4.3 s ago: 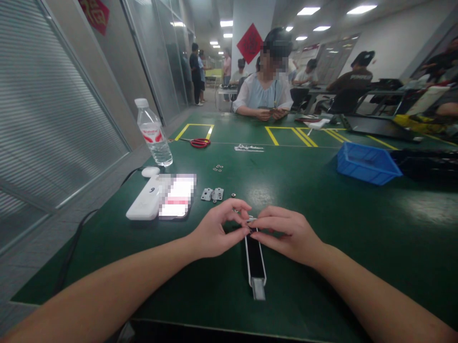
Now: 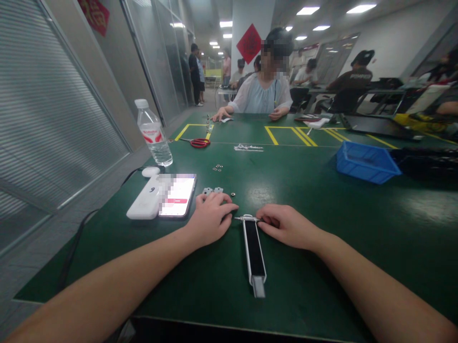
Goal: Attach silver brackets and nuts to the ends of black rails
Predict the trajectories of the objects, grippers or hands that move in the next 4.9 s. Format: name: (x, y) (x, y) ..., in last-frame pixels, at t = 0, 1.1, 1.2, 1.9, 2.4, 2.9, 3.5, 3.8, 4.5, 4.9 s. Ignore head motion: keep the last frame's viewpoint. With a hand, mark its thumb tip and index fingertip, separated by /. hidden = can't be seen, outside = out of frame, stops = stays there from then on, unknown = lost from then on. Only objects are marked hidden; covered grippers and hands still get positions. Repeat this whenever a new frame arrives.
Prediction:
left hand: (228, 215)/(238, 210) (230, 216)/(233, 217) (231, 216)/(235, 215) (232, 219)/(238, 216) (233, 221)/(237, 219) (234, 221)/(238, 220) (236, 221)/(240, 219) (236, 221)/(241, 220) (235, 221)/(242, 217) (236, 220)/(243, 216)

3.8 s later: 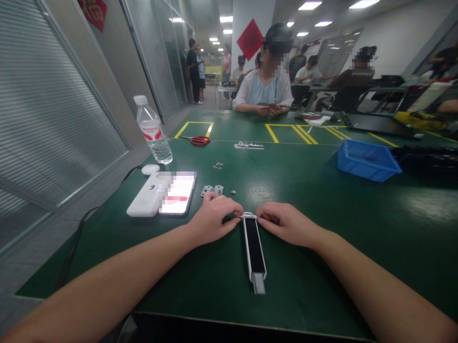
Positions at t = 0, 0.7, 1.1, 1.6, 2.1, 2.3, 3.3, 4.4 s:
small silver nut: (233, 191) (233, 191) (233, 191) (233, 191) hidden hidden (229, 204) (237, 206)
left hand: (236, 218)/(241, 217) (235, 218)/(243, 214) (236, 218)/(243, 214) (226, 209)/(235, 193) (227, 209)/(236, 183) (228, 209)/(235, 184) (227, 208)/(237, 191) (233, 207)/(234, 195)
right hand: (259, 221)/(258, 224) (259, 221)/(259, 223) (259, 221)/(259, 224) (266, 222)/(260, 221) (266, 222)/(257, 220) (266, 223)/(257, 220) (266, 223)/(256, 220) (262, 216)/(256, 210)

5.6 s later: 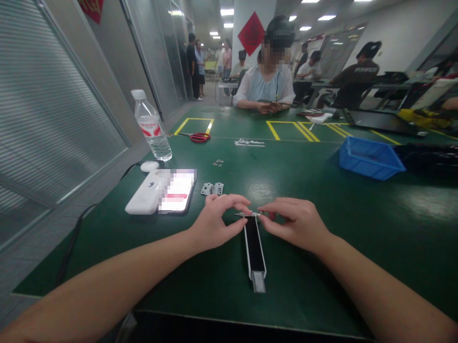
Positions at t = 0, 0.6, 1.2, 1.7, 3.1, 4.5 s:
left hand: (244, 219)/(248, 206) (237, 218)/(243, 209) (238, 216)/(243, 209) (238, 216)/(243, 208) (228, 211)/(237, 199) (230, 211)/(241, 205)

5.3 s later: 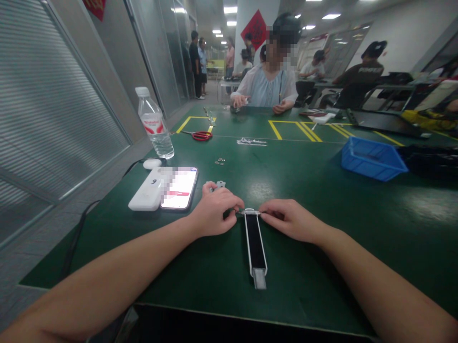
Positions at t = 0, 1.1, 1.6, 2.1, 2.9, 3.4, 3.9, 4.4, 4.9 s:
small silver nut: (229, 202) (229, 202) (229, 202) (229, 202) (229, 202) (229, 202) (229, 202) (236, 206) (246, 211)
left hand: (232, 212)/(241, 212) (232, 212)/(241, 208) (232, 213)/(241, 209) (233, 215)/(241, 210) (236, 214)/(243, 212) (236, 215)/(243, 211) (225, 207)/(235, 198) (227, 201)/(232, 200) (247, 212)/(246, 208)
right hand: (262, 216)/(258, 219) (262, 217)/(258, 219) (261, 217)/(258, 220) (262, 217)/(258, 219) (261, 217)/(258, 219) (261, 217)/(258, 219) (263, 219)/(259, 219) (263, 219)/(259, 219) (257, 227)/(254, 218)

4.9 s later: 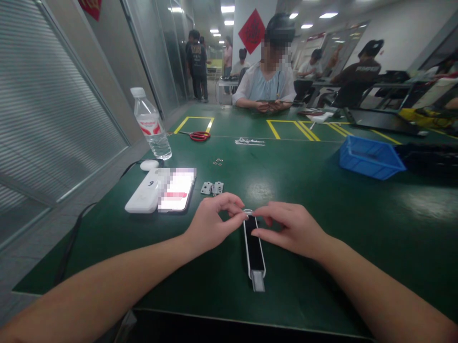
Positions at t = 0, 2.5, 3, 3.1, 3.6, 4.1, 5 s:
small silver nut: (244, 213) (263, 202) (264, 200) (265, 201) (264, 202) (259, 213) (259, 214)
right hand: (255, 229)/(252, 220) (267, 206)/(259, 202) (268, 205)/(260, 202) (268, 204)/(260, 201) (267, 205)/(261, 204) (261, 217)/(253, 215) (261, 217)/(255, 217)

